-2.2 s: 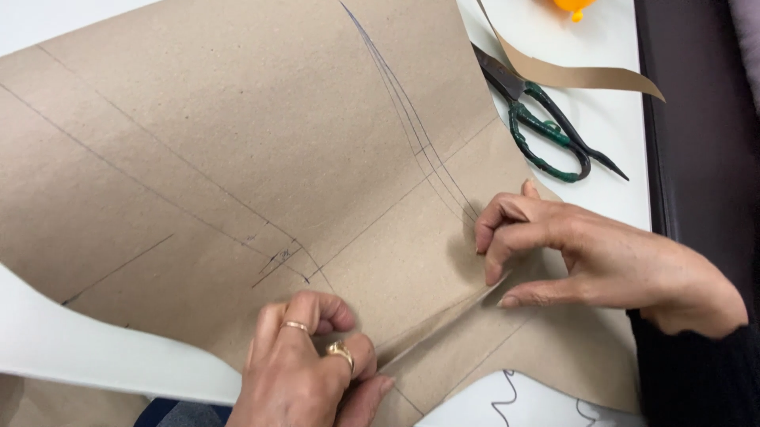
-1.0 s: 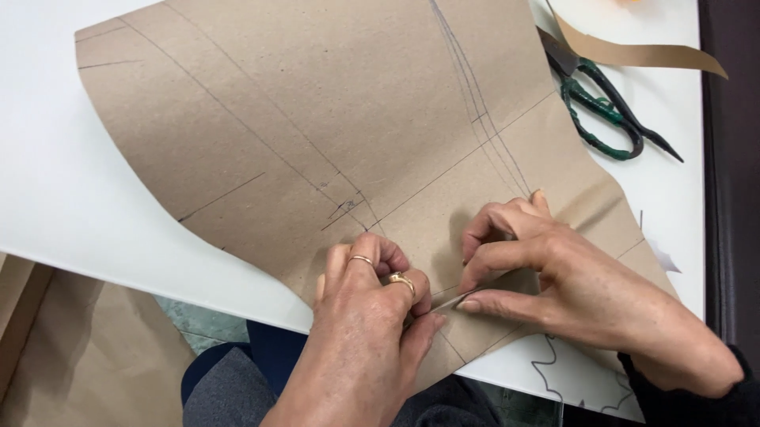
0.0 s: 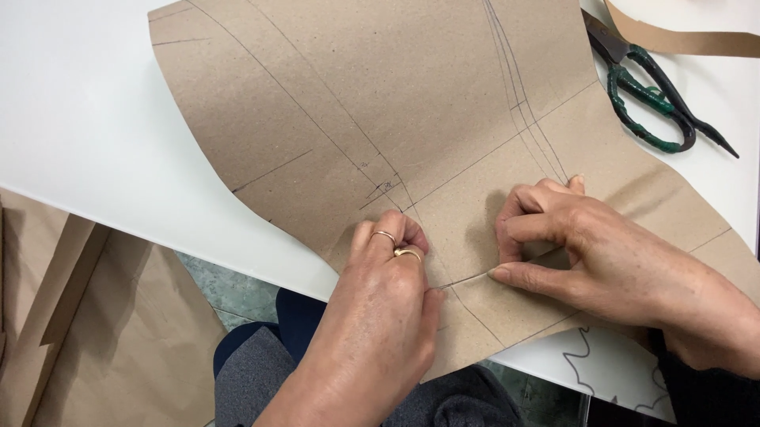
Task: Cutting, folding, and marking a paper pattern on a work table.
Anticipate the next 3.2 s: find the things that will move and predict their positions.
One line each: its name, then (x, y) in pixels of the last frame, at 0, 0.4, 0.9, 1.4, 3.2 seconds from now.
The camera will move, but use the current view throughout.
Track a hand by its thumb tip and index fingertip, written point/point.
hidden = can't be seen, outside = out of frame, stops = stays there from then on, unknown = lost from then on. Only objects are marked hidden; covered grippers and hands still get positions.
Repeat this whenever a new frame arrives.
brown paper pattern piece: (442, 139) (442, 139) (441, 135) (453, 131) (500, 150)
right hand: (494, 277)/(525, 282) (494, 275)/(525, 278) (490, 272)/(523, 274) (487, 268)/(526, 271) (531, 273)/(541, 267)

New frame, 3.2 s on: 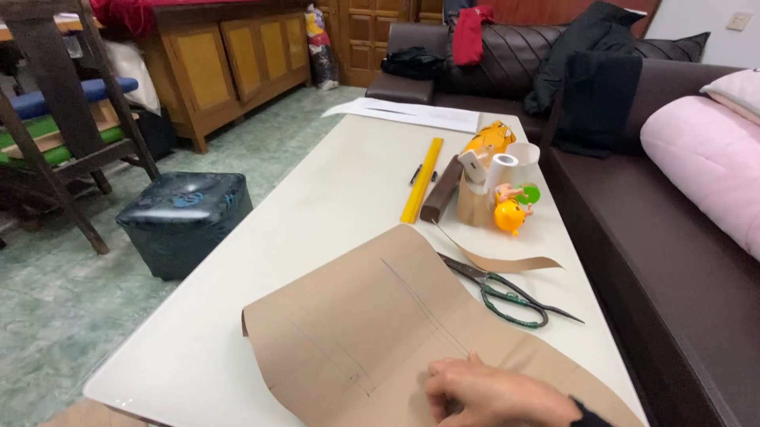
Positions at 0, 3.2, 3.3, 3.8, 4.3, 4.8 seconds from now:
brown paper pattern piece: (404, 344) (390, 333) (389, 336) (428, 332) (430, 327) (435, 330)
yellow ruler: (423, 178) (608, 237) (593, 266) (529, 389) outside (537, 357)
black pen: (417, 174) hidden hidden (568, 407) outside (549, 364)
right hand: (444, 421)/(448, 415) (573, 218)/(556, 214) (583, 273)/(561, 264) outside/(552, 386) outside/(557, 421) (530, 387)/(513, 373)

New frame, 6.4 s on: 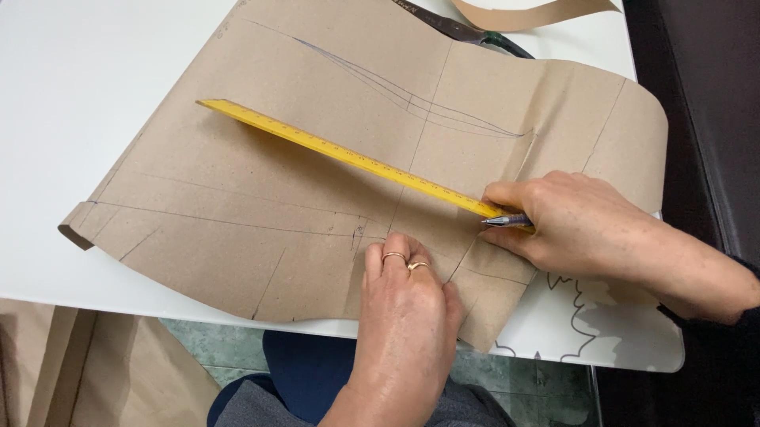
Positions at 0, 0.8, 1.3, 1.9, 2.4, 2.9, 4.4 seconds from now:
yellow ruler: (489, 211) (493, 208) (496, 207) (491, 207) (492, 208) (529, 232) (574, 331)
black pen: (508, 221) (507, 216) (508, 214) (510, 214) (509, 216) (558, 248) (543, 342)
left hand: (443, 286)/(432, 282) (480, 332)/(472, 289) (474, 327)/(470, 284) (466, 318)/(460, 304) (465, 327)/(462, 316) (462, 350)/(469, 303) (479, 347)/(482, 297)
right hand: (488, 238)/(501, 232) (489, 233)/(504, 227) (490, 230)/(503, 226) (487, 233)/(506, 231) (488, 233)/(498, 228) (521, 276)/(491, 209) (535, 337)/(478, 278)

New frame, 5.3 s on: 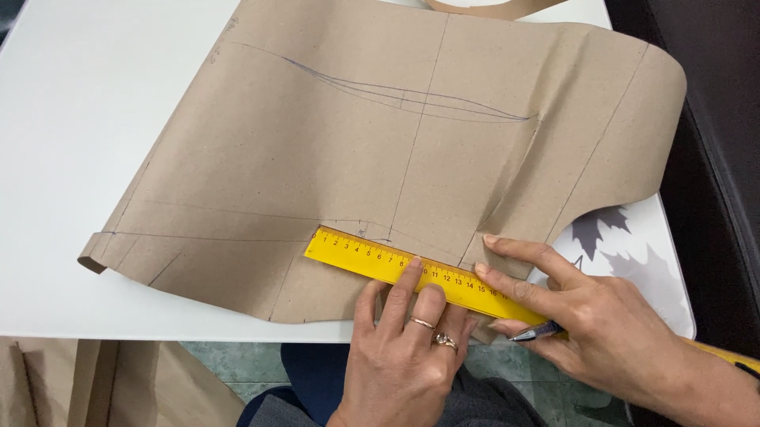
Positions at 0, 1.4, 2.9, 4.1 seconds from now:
yellow ruler: (570, 318) (556, 319) (552, 315) (546, 311)
black pen: (540, 331) (532, 332) (574, 298) (577, 296)
left hand: (473, 313)/(454, 303) (465, 319)/(456, 291) (455, 312)/(452, 282) (457, 310)/(453, 282)
right hand: (536, 333)/(480, 270) (496, 326)/(476, 268) (525, 344)/(514, 286) (527, 343)/(516, 285)

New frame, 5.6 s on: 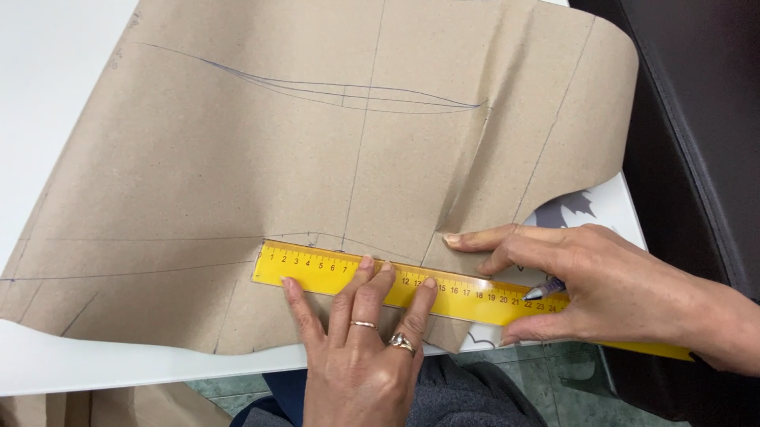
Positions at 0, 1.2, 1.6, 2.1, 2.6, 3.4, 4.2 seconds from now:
brown paper pattern piece: (330, 161) (323, 166) (326, 163) (325, 166) (319, 175) stops
yellow ruler: (528, 308) (524, 309) (527, 311) (534, 315) (536, 329) (505, 323) (513, 321)
black pen: (547, 288) (552, 289) (549, 289) (574, 197) (452, 250) (397, 238) (434, 228)
left hand: (421, 319)/(433, 281) (427, 325)/(433, 286) (424, 328)/(431, 284) (425, 331)/(428, 285) (423, 340)/(429, 293) (418, 339)/(420, 291) (419, 337)/(423, 290)
right hand: (502, 343)/(489, 283) (507, 346)/(489, 283) (502, 345)/(491, 284) (577, 195)/(511, 202) (442, 216)/(377, 224) (350, 278)/(331, 265) (390, 266)/(376, 265)

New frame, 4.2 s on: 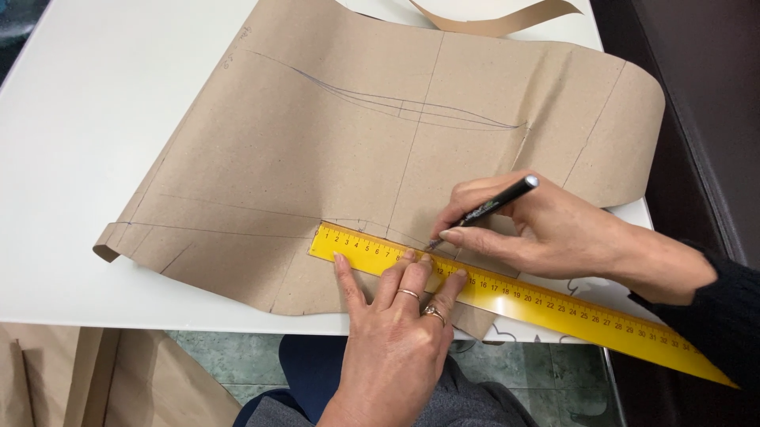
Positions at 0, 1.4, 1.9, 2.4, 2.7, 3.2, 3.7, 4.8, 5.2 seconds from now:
brown paper pattern piece: (382, 161) (382, 161) (383, 174) (338, 149) (349, 149) (340, 139) (355, 145) stops
yellow ruler: (540, 308) (548, 309) (605, 276) (506, 175) (536, 205) (550, 247) (561, 307) (554, 343) (553, 342)
black pen: (483, 211) (600, 251) (627, 283) (483, 164) (520, 203) (505, 235) (520, 312) (534, 354) (533, 350)
left hand: (452, 317)/(460, 275) (446, 313)/(460, 275) (384, 297)/(358, 257) (376, 257)/(343, 229) (427, 279)/(340, 224) (428, 286)/(403, 268) (429, 294)/(391, 245) (419, 296)/(387, 248) (414, 290)/(387, 241)
right hand: (444, 238)/(428, 241) (540, 260)/(513, 246) (606, 308)/(564, 257) (467, 189)/(434, 152) (513, 218)/(480, 206) (511, 256)/(480, 201) (497, 320)/(489, 266) (486, 343)/(493, 310) (487, 340)/(492, 310)

